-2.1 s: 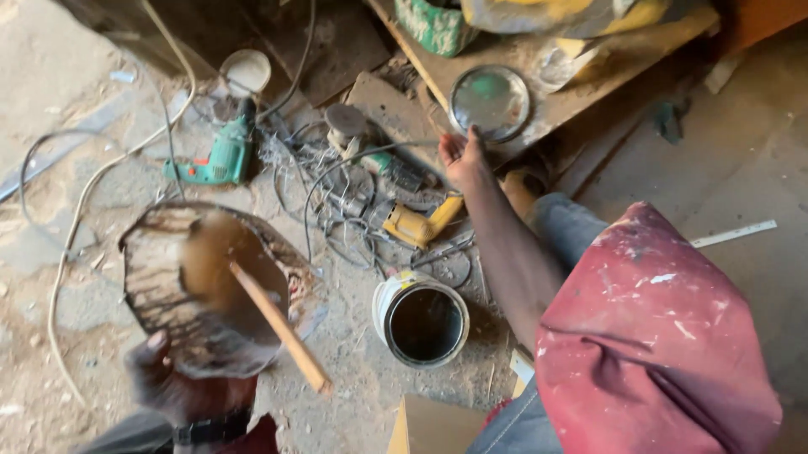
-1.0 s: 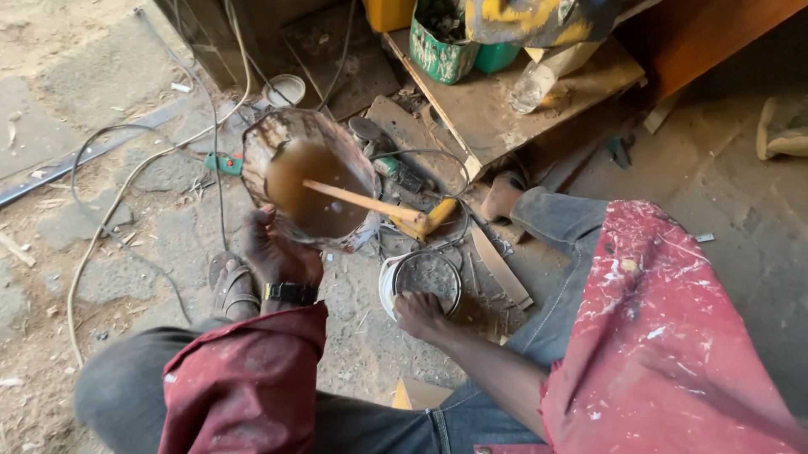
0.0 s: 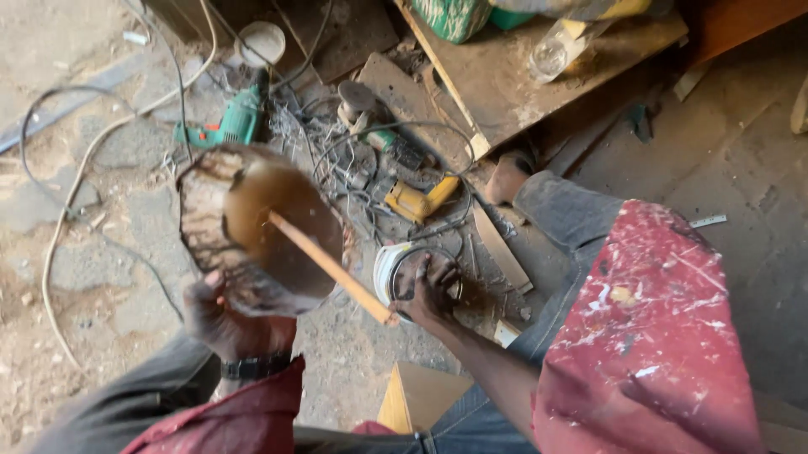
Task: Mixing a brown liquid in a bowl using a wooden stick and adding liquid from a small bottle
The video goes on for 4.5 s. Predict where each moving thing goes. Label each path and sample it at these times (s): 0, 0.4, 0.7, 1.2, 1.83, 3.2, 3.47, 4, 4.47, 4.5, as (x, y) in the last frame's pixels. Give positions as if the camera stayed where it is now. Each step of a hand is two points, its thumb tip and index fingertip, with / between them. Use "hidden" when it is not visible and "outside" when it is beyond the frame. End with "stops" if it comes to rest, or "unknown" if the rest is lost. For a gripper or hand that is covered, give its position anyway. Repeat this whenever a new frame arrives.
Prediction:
cut plastic bowl of brown liquid: (261, 230) (240, 244) (285, 276) (352, 246) (334, 253) (342, 247) (339, 243) (332, 246) stops
wooden stirring stick: (331, 267) (315, 265) (342, 290) (394, 243) (416, 261) (399, 230) (395, 262) (401, 268) (412, 259) (411, 255)
round metal paint can lid: (424, 280) (426, 283) (429, 296) stops
left hand: (224, 262)/(233, 219) (194, 295)/(215, 273) (248, 282)/(247, 276) (308, 266)/(280, 222) (309, 292)/(259, 227) (305, 281)/(267, 222) (296, 275)/(261, 221) (292, 282)/(257, 222) (286, 280)/(251, 223) (287, 279)/(251, 222)
right hand: (386, 309)/(424, 259) (388, 309)/(427, 247) (369, 288)/(383, 218) (364, 246)/(370, 248) (382, 268)/(402, 291) (387, 235)/(380, 225) (384, 269)/(376, 265) (383, 276)/(368, 273) (400, 276)/(390, 270) (400, 271)/(391, 262)

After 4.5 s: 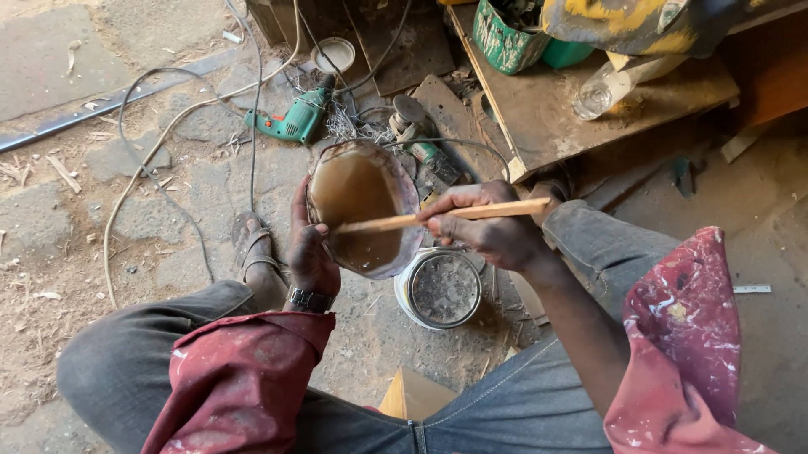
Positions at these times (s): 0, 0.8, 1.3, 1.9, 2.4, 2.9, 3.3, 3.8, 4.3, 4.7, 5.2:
cut plastic bowl of brown liquid: (365, 208) (377, 215) (392, 226) (377, 215) (388, 224) (367, 207) (384, 220) (384, 221) (377, 219) (374, 217) (388, 227)
wooden stirring stick: (439, 217) (435, 225) (441, 206) (442, 216) (447, 199) (435, 242) (449, 203) (441, 206) (419, 234) (437, 225) (451, 203)
left hand: (323, 229)/(301, 177) (332, 231)/(316, 181) (345, 238)/(336, 186) (333, 230)/(321, 179) (346, 234)/(331, 176) (332, 229)/(306, 174) (346, 236)/(328, 177) (344, 237)/(329, 181) (336, 237)/(321, 180) (331, 232)/(316, 180) (348, 243)/(330, 179)
right hand: (427, 229)/(420, 221) (419, 236)/(410, 235) (426, 214)/(417, 207) (432, 224)/(420, 222) (432, 208)/(423, 200) (423, 256)/(413, 255) (431, 207)/(421, 204) (426, 213)/(416, 208) (405, 242)/(400, 240) (427, 238)/(416, 236) (434, 211)/(428, 206)

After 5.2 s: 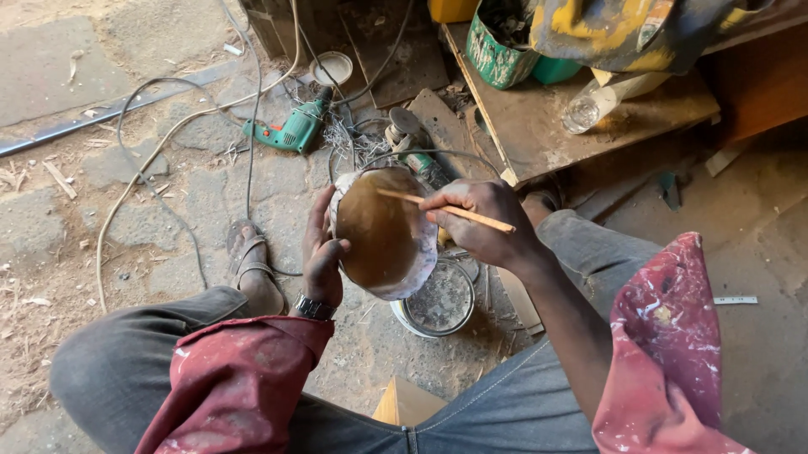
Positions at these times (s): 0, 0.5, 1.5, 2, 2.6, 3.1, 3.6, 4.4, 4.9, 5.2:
cut plastic bowl of brown liquid: (384, 233) (366, 218) (362, 215) (366, 218) (374, 224) (372, 226) (371, 223) (377, 224) (383, 227) (385, 230)
wooden stirring stick: (444, 209) (433, 247) (441, 209) (480, 182) (449, 196) (424, 242) (418, 242) (413, 232) (438, 196) (449, 190)
left hand: (345, 248)/(328, 186) (332, 241)/(309, 182) (322, 233)/(304, 188) (326, 233)/(306, 200) (341, 236)/(316, 190) (339, 240)/(316, 189) (336, 241)/(313, 192) (341, 239)/(320, 194) (344, 242)/(325, 202) (348, 244)/(327, 202)
right hand: (429, 216)/(422, 211) (422, 260)/(409, 259) (431, 214)/(429, 208) (479, 170)/(474, 178) (432, 196)/(430, 191) (405, 251)/(399, 253) (401, 250)/(400, 251) (391, 238)/(395, 252) (430, 190)/(426, 203) (436, 186)/(433, 201)

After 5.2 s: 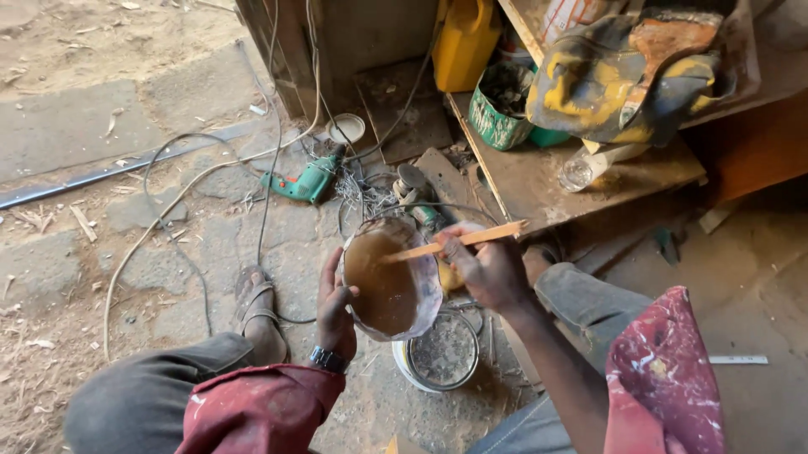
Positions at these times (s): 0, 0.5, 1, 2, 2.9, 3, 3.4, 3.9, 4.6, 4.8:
wooden stirring stick: (453, 242) (450, 247) (439, 257) (445, 254) (435, 256) (436, 257) (439, 257) (443, 252) stops
right hand: (441, 238)/(439, 252) (442, 245)/(440, 262) (423, 253)/(427, 271) (425, 246)/(437, 282) (415, 260)/(431, 285) (414, 252)/(426, 280) (417, 254)/(425, 274) (421, 248)/(427, 270) (437, 237)/(430, 255) (431, 238)/(426, 253)

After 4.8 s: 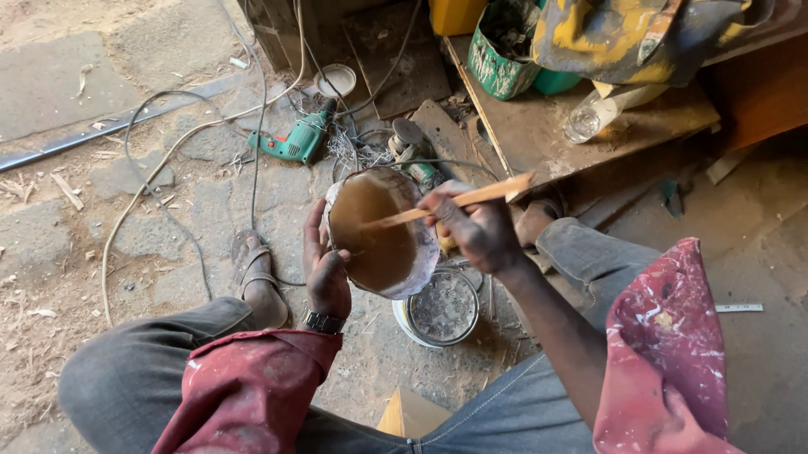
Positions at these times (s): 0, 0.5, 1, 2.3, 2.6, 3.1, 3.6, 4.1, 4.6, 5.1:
wooden stirring stick: (446, 206) (445, 215) (435, 222) (428, 233) (435, 225) (438, 219) (437, 221) (427, 227) (430, 223) (454, 199)
right hand: (429, 195)/(424, 211) (418, 210)/(431, 240) (411, 223)/(422, 245) (407, 237)/(416, 252) (413, 225)/(423, 244) (416, 222)/(422, 246) (409, 217)/(418, 246) (403, 236)/(409, 253) (403, 226)/(416, 250) (440, 197)/(434, 217)

